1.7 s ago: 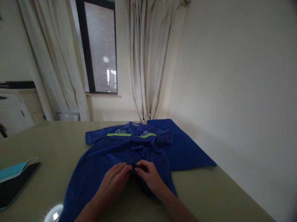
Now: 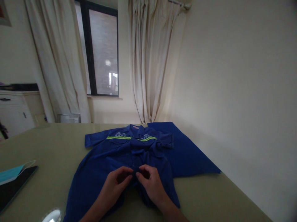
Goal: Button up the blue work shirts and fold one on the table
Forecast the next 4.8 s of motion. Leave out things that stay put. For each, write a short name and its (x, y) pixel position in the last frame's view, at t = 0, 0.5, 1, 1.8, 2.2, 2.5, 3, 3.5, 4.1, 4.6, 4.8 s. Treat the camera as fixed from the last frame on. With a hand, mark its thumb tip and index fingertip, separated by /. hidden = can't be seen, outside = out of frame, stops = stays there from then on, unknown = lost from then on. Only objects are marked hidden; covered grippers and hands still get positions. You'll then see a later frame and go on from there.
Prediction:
blue work shirt with reflective stripes: (131, 158) (131, 160) (131, 160) (132, 159) (132, 161) (132, 161) (131, 160) (131, 165) (131, 168) stops
left hand: (132, 176)/(134, 173) (133, 178)/(135, 177) (132, 178)/(136, 169) (128, 178)/(133, 179) (132, 182)/(136, 184) (133, 179)/(131, 181) (130, 173)/(130, 177) (123, 178)/(123, 181) (126, 191)/(128, 190) (128, 191)/(126, 191) (127, 192)/(127, 189)
right hand: (137, 173)/(138, 170) (137, 175)/(136, 174) (136, 176)/(135, 176) (133, 175)/(135, 175) (134, 172)/(136, 176) (132, 175)/(134, 179) (131, 187)/(132, 175) (133, 183)/(133, 179) (128, 188)/(132, 186) (137, 199)/(133, 188) (141, 186)/(135, 175)

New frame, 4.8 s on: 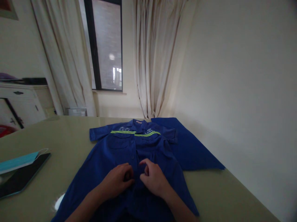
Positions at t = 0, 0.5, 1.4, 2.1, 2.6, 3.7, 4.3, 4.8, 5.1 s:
left hand: (131, 181)/(131, 178) (134, 172)/(138, 171) (138, 170)/(138, 169) (133, 171)/(140, 168) (131, 166)/(136, 167) (132, 170)/(137, 168) stops
right hand: (144, 177)/(139, 166) (138, 172)/(136, 166) (139, 171)/(137, 170) (140, 167)/(139, 168) (139, 170)/(137, 168) (141, 168)/(138, 168) (142, 169)/(139, 167) (140, 170)/(137, 167) (139, 168)/(135, 165)

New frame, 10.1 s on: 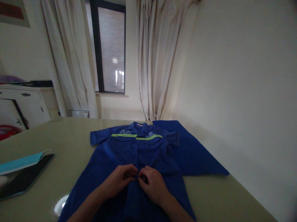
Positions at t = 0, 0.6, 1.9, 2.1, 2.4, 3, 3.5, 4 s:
blue work shirt with reflective stripes: (135, 163) (135, 166) (134, 170) (133, 171) (133, 172) stops
left hand: (133, 179)/(138, 178) (132, 174)/(137, 177) (133, 167)/(133, 169) (132, 166)/(133, 168) (130, 166)/(135, 161) (130, 164)/(135, 161) (134, 162)/(135, 162) (133, 163)/(132, 161)
right hand: (140, 179)/(139, 180) (145, 194)/(147, 179) (138, 163)/(136, 167) (136, 163)/(133, 167) (135, 165)/(132, 164) (136, 162)/(134, 164) (136, 164)/(135, 165) (135, 166)/(134, 166)

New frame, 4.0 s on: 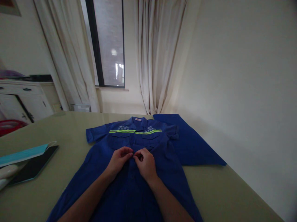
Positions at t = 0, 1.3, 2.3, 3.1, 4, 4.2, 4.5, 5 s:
blue work shirt with reflective stripes: (133, 163) (129, 178) (131, 172) stops
left hand: (133, 154)/(133, 152) (124, 157)/(126, 156) (131, 156)/(133, 157) stops

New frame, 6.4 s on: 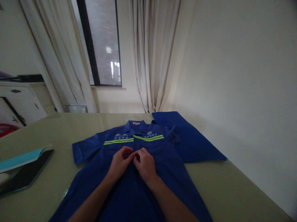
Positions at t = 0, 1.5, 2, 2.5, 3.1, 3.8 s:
blue work shirt with reflective stripes: (132, 174) (134, 174) (136, 165) (139, 164) (137, 172) (139, 167)
left hand: (135, 153)/(133, 152) (145, 168)/(144, 154) (147, 156)/(145, 144) (152, 154)/(147, 142) (150, 155)/(143, 145) (92, 149)/(86, 148)
right hand: (136, 156)/(133, 156) (165, 145)/(166, 141) (169, 128)/(172, 128) (178, 125)/(178, 123) (158, 147)/(158, 138) (152, 147)/(155, 140)

